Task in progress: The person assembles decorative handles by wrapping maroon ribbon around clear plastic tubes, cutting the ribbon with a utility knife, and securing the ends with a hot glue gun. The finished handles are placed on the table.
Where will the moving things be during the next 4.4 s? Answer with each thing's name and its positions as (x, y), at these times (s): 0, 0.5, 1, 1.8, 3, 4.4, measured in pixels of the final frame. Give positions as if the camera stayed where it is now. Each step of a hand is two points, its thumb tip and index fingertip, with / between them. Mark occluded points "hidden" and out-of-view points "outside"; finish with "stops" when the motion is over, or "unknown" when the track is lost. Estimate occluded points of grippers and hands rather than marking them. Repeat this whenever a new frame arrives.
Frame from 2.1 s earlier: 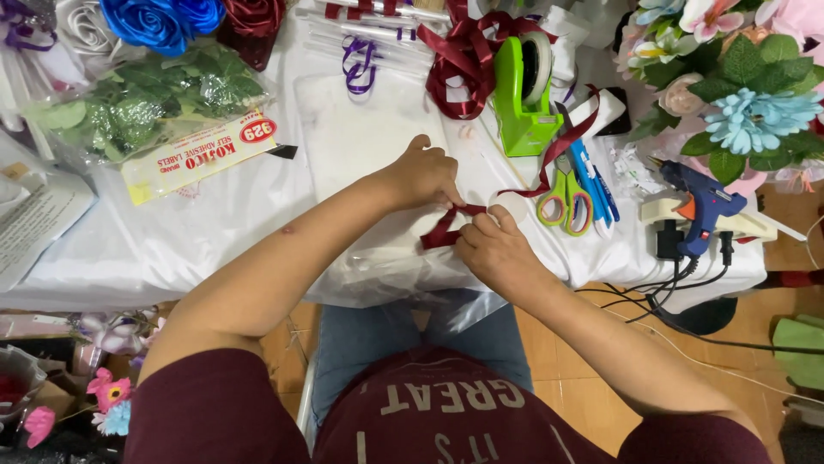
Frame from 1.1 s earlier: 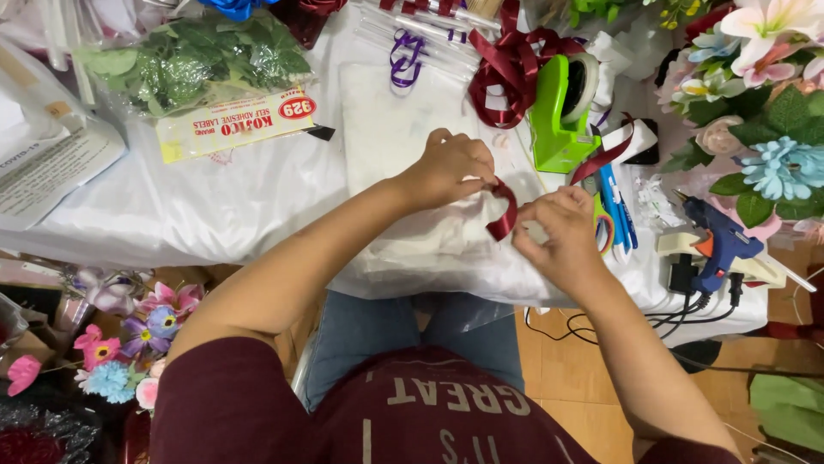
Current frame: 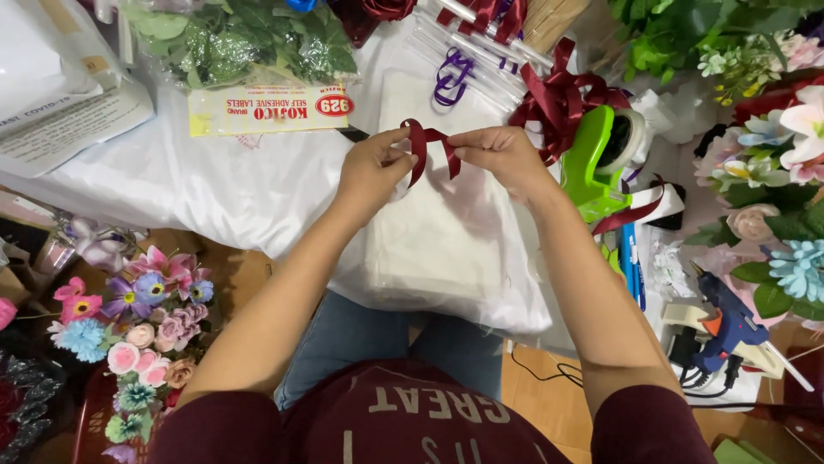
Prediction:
maroon ribbon strip: (429, 140) (422, 137) (414, 134) stops
left hand: (412, 156)/(408, 132) (406, 161)/(394, 127) (399, 161)/(387, 124) (405, 161)/(384, 120) (449, 224)/(414, 187) (441, 224)/(413, 177)
right hand: (456, 152)/(452, 138) (444, 158)/(442, 143) (439, 170)/(437, 149) (442, 168)/(436, 142) (465, 202)/(449, 183) (464, 194)/(446, 176)

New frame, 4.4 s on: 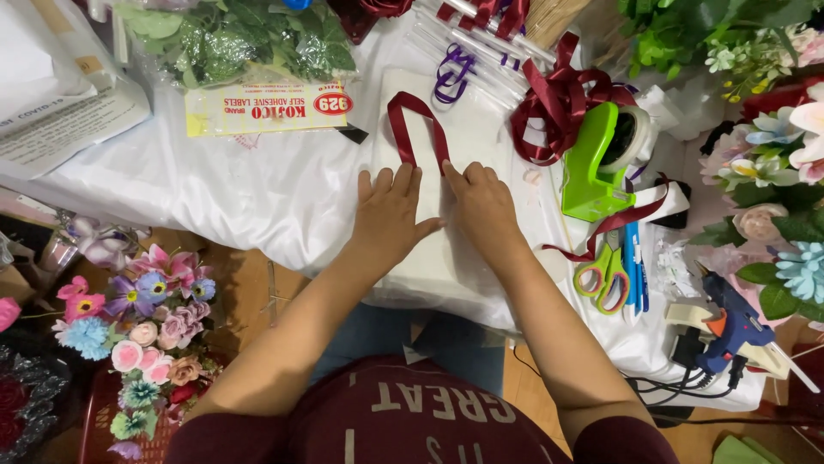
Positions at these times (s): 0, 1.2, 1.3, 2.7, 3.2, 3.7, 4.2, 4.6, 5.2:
maroon ribbon strip: (417, 126) (417, 128) (417, 128) hidden (627, 236) (476, 123) stops
clear plastic sleeve: (442, 189) (442, 189) (442, 189) (544, 230) (607, 157) (443, 229) (449, 243) stops
maroon ribbon strip: (612, 223) (612, 223) (612, 223) (612, 223) (612, 223) (612, 223) (612, 223) (612, 223) (646, 234)
left hand: (444, 220)/(415, 172) (395, 215)/(372, 177) (395, 211)/(370, 176) (429, 227)/(453, 235) (492, 105)/(509, 6) (416, 191)/(407, 136) (446, 271)/(436, 224) (432, 272)/(463, 241) (472, 278)/(507, 266)
right hand: (467, 189)/(449, 171) (381, 306)/(409, 241) (375, 302)/(400, 239) (645, 250)/(673, 204) (673, 260)/(700, 240) (494, 276)/(508, 240) (594, 286)/(599, 271) (628, 276)/(627, 265) (686, 260)/(687, 257)

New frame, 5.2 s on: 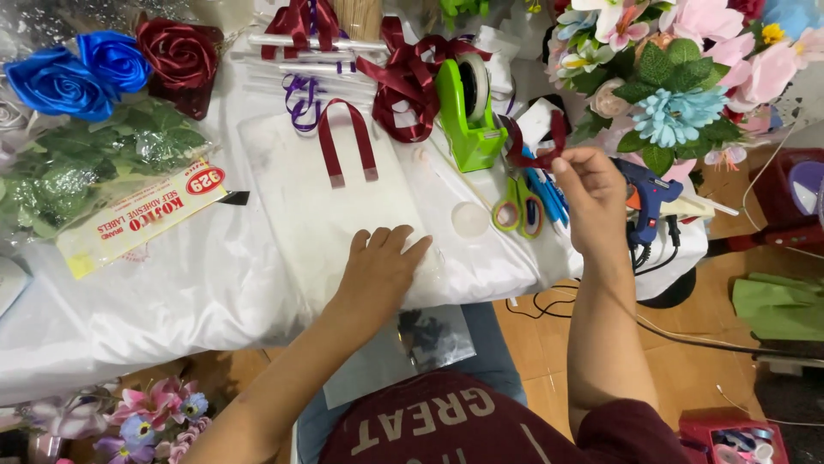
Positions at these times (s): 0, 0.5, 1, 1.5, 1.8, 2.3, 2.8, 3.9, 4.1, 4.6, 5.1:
maroon ribbon strip: (534, 155) (515, 218) (443, 235) (465, 233) (480, 243) (501, 224) (497, 223) (507, 236) (508, 239) (518, 221) (493, 216)
left hand: (400, 270)/(425, 243) (463, 240)/(478, 220) (440, 224)/(458, 200) (458, 230)/(478, 201) (486, 237)/(508, 213) (482, 217)/(489, 216) (496, 208)/(508, 208) (515, 224)/(513, 224) (519, 219)/(517, 220) (507, 215)/(513, 220) (468, 213)/(472, 209)
right hand: (561, 162)/(561, 159) (584, 202)/(570, 198) (482, 245)/(482, 206) (492, 243)/(489, 236) (492, 259)/(490, 256) (532, 243)/(537, 233) (534, 259)/(526, 247) (514, 246)/(519, 217) (532, 231)/(522, 207) (557, 235)/(539, 208) (564, 244)/(538, 222)

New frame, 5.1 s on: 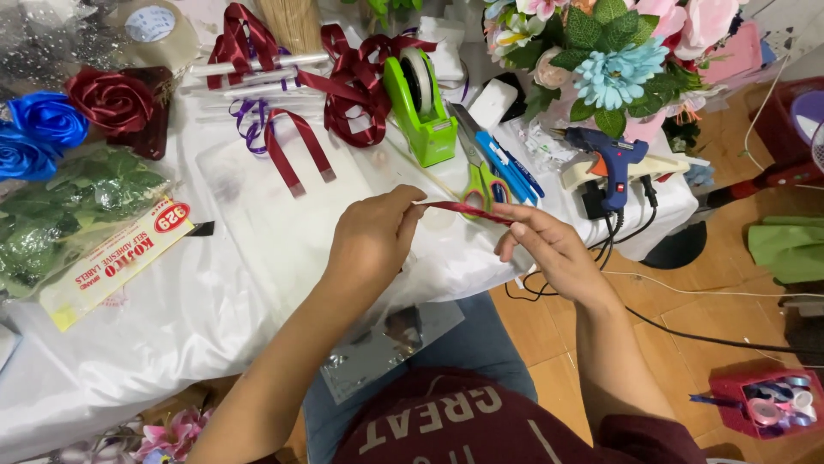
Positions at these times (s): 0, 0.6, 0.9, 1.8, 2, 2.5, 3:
maroon ribbon strip: (457, 208) (451, 211) (460, 166) (427, 195) (419, 198) (426, 194) (418, 192)
left hand: (414, 211)/(420, 206) (430, 218)/(429, 208) (442, 198)/(449, 168) (410, 198)/(399, 168) (403, 200)/(393, 172) (418, 232)/(431, 216) (426, 229)/(432, 217)
right hand: (519, 226)/(492, 208) (526, 216)/(526, 209) (496, 202)/(496, 187) (453, 218)/(445, 205) (445, 221)/(433, 210) (452, 209)/(440, 198) (446, 201)/(431, 188)

